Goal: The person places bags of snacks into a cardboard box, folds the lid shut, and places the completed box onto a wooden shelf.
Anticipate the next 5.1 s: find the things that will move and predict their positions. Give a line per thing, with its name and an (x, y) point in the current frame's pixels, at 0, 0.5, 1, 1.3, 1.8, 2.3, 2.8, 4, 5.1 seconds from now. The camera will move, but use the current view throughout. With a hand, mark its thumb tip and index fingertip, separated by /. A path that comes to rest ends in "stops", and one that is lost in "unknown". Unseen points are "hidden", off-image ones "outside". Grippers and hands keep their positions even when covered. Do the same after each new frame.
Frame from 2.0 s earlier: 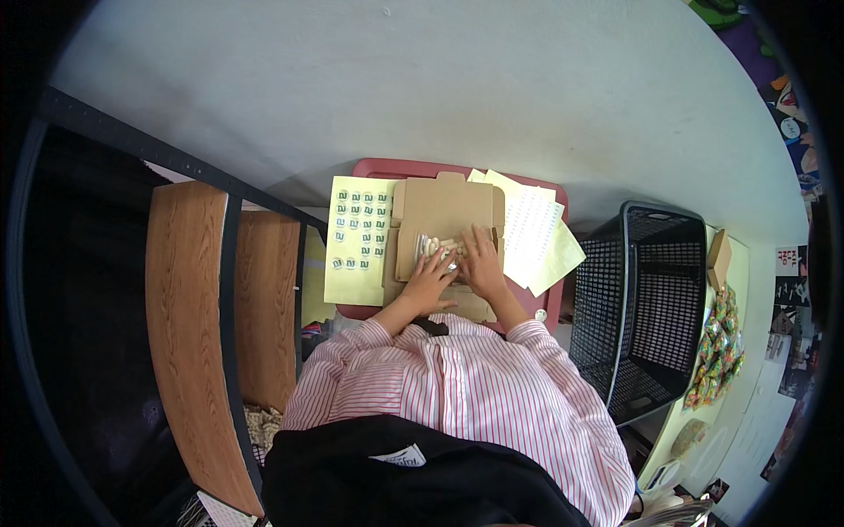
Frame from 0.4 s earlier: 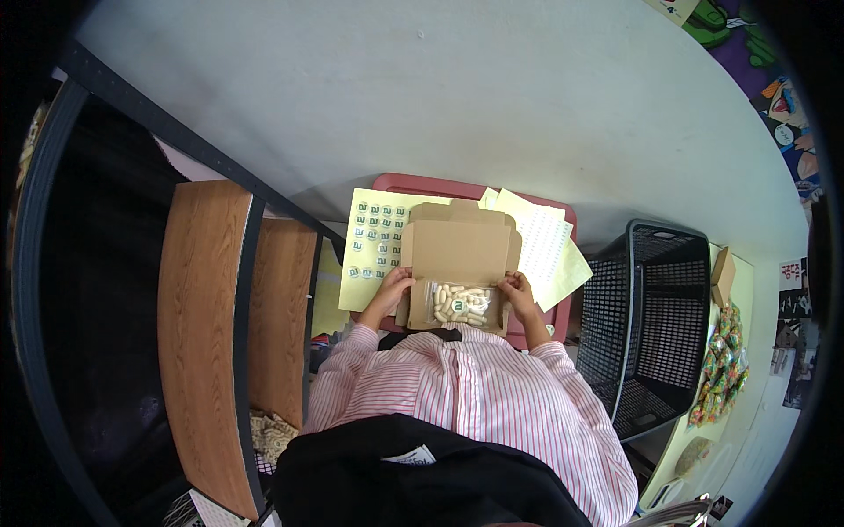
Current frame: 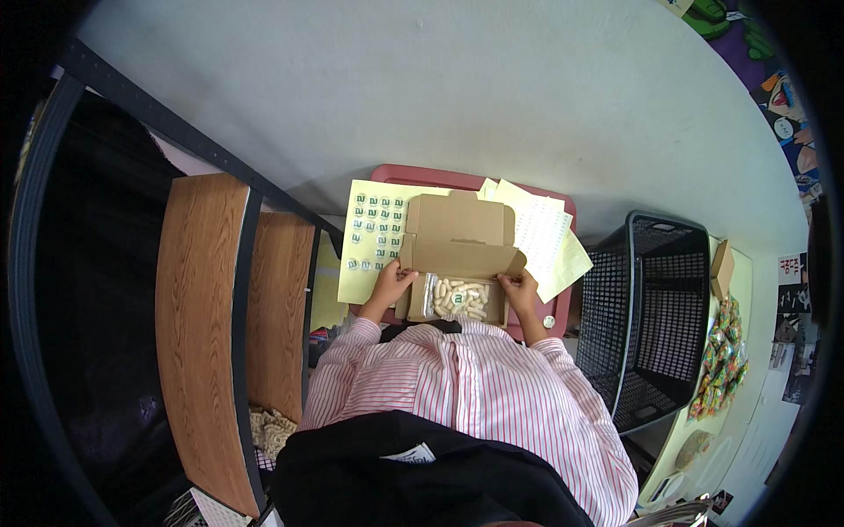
brown cardboard mailer box: (458, 279) (457, 292) (459, 293) (460, 294) (458, 295) (459, 292) (457, 294) (458, 286) (458, 244)
left hand: (415, 274)/(412, 266) (415, 275)/(410, 269) (415, 283)/(413, 266) (410, 294)/(412, 270) (416, 305)/(410, 274) (415, 295)/(412, 269) (412, 277)/(410, 266) (411, 292)/(409, 266) (434, 268)/(425, 230)
right hand: (501, 275)/(506, 273) (505, 279)/(509, 286) (504, 294)/(507, 279) (504, 304)/(506, 279) (503, 306)/(507, 282) (505, 304)/(506, 281) (508, 289)/(505, 277) (505, 301)/(507, 275) (477, 273)/(483, 239)

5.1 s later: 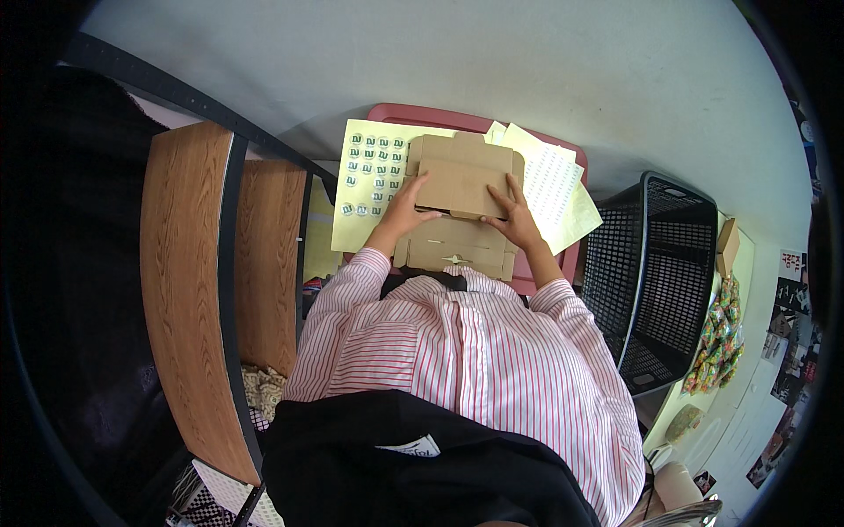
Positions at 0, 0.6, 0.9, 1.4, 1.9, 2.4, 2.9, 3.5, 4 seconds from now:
brown cardboard mailer box: (463, 190) (462, 188) (463, 189) (462, 188) (464, 188) (463, 191) (465, 191) (460, 189) (441, 260)
left hand: (436, 214)/(428, 173) (437, 214)/(427, 172) (437, 214)/(427, 173) (437, 215)/(426, 173) (438, 213)/(426, 174) (449, 220)/(448, 180) (461, 234)/(471, 194) (419, 204)/(407, 192) (446, 288)/(438, 268)
right hand: (483, 221)/(490, 186) (485, 221)/(490, 187) (483, 221)/(488, 187) (469, 216)/(483, 182) (467, 218)/(468, 190) (471, 225)/(464, 197) (471, 242)/(480, 206) (501, 216)/(507, 213) (480, 297)/(476, 284)

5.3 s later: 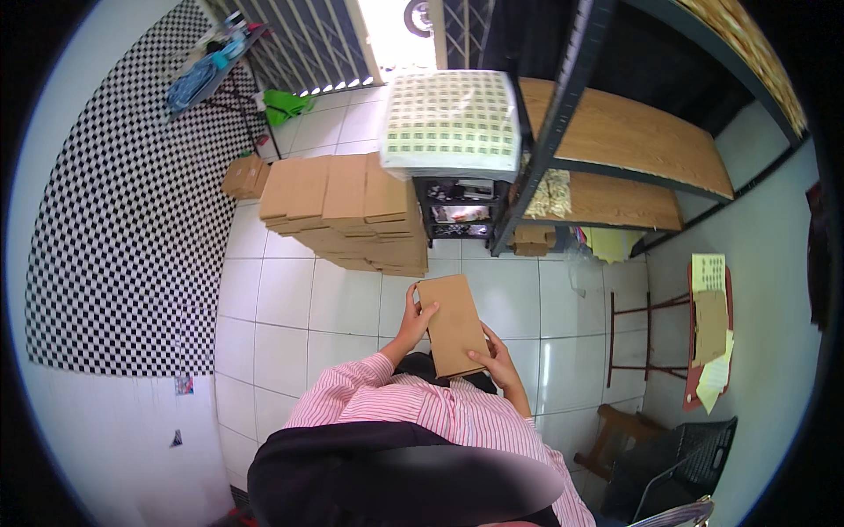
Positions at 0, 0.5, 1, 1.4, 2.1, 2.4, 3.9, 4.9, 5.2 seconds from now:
brown cardboard mailer box: (452, 325) (442, 286) (323, 224) (286, 188) (291, 189) (290, 190) hidden hidden hidden
left hand: (435, 303)/(417, 280) (425, 317)/(414, 291) (303, 243)/(297, 234) (264, 198)/(265, 189) (269, 199)/(277, 193) (259, 205)/(269, 200) (761, 277)/(737, 276) (548, 202)/(534, 185) (551, 211)/(545, 193)
right hand: (467, 354)/(477, 322) (448, 322)/(467, 295) (366, 287)/(377, 272) (360, 280)/(368, 270) (365, 277)/(376, 269) (369, 284)/(378, 277) (525, 411)/(525, 414) (561, 198)/(556, 203) (559, 196)/(558, 201)

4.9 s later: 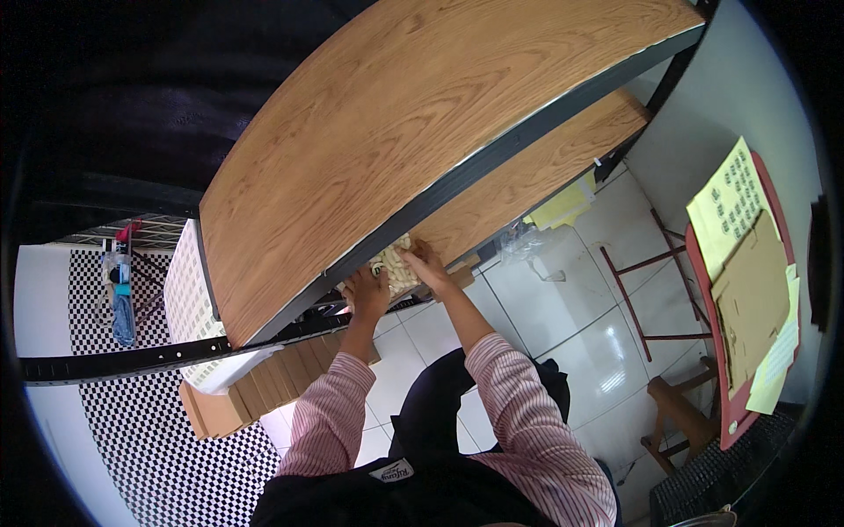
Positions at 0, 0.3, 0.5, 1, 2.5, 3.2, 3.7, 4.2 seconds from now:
clear bag of pale snacks: (396, 266) (400, 267) (417, 267) (457, 273) (692, 193) (710, 179) (763, 301) (755, 321)
clear bag of pale snacks: hidden hidden hidden (462, 270) (764, 368) (779, 358) stops
left hand: (385, 271)/(359, 257) (403, 274)/(383, 252) (424, 276)/(403, 251) (458, 287)/(433, 253) (703, 224)/(705, 174) (723, 217)/(718, 162) (773, 312)/(770, 267) (771, 323)/(771, 306)
right hand: (397, 252)/(416, 240) (383, 264)/(412, 242) (408, 263)/(428, 245) (454, 274)/(461, 260) (764, 366)/(760, 362) (770, 353)/(782, 364) (773, 317)/(771, 303) (779, 323)/(774, 314)

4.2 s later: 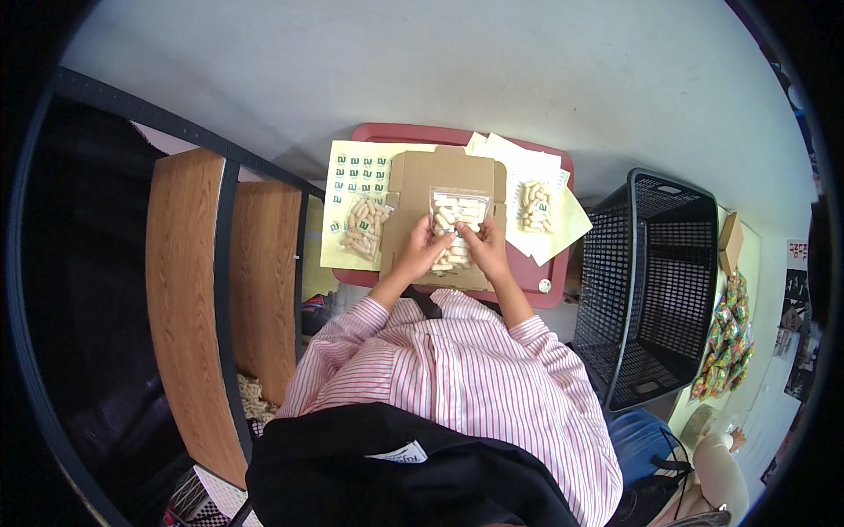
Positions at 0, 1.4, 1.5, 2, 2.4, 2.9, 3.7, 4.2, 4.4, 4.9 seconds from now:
clear bag of pale snacks: (456, 229) (439, 233) (443, 233) (457, 220) stops
left hand: (452, 232)/(448, 215) (395, 252)/(377, 228) (400, 255)/(379, 230) (402, 249)/(386, 225) (397, 250)/(388, 221) (400, 258)/(398, 232) (414, 263)/(401, 235) (403, 257)/(397, 238) stops
right hand: (458, 223)/(461, 213) (444, 226)/(446, 200) (470, 226)/(480, 205) (502, 249)/(512, 234) (501, 257)/(506, 243) (495, 262)/(500, 247) (483, 283)/(491, 248) (481, 283)/(485, 256) (481, 281)/(484, 251) (467, 260)/(472, 230)

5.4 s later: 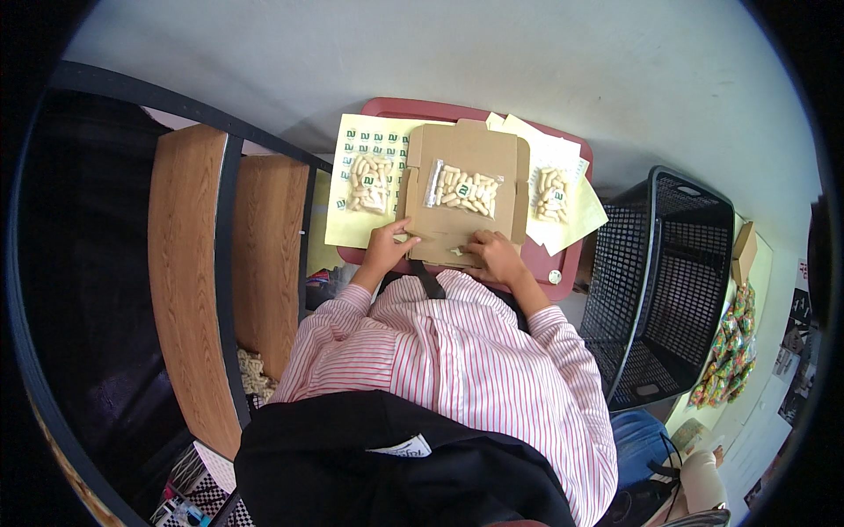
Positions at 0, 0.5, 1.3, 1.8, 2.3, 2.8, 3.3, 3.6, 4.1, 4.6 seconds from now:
clear bag of pale snacks: (464, 190) (464, 190) (464, 190) (464, 190) (464, 190) (464, 190) (464, 197) (461, 204) (463, 214) (466, 214)
left hand: (417, 240)/(407, 218) (420, 240)/(409, 218) (418, 229)/(419, 225) (409, 227)/(412, 224) (424, 239)/(432, 224) (437, 235)/(442, 229) (434, 239)/(438, 233) (435, 242)/(435, 234) (442, 244)/(450, 219) (420, 203)/(406, 184)
right hand: (469, 267)/(465, 246) (473, 259)/(472, 253) (476, 243)/(478, 236) (471, 240)/(473, 228) (472, 238)/(472, 231) (487, 240)/(484, 233) (475, 229)/(477, 211) (467, 212)/(467, 186) (482, 219)/(483, 192) (520, 209)/(531, 194)

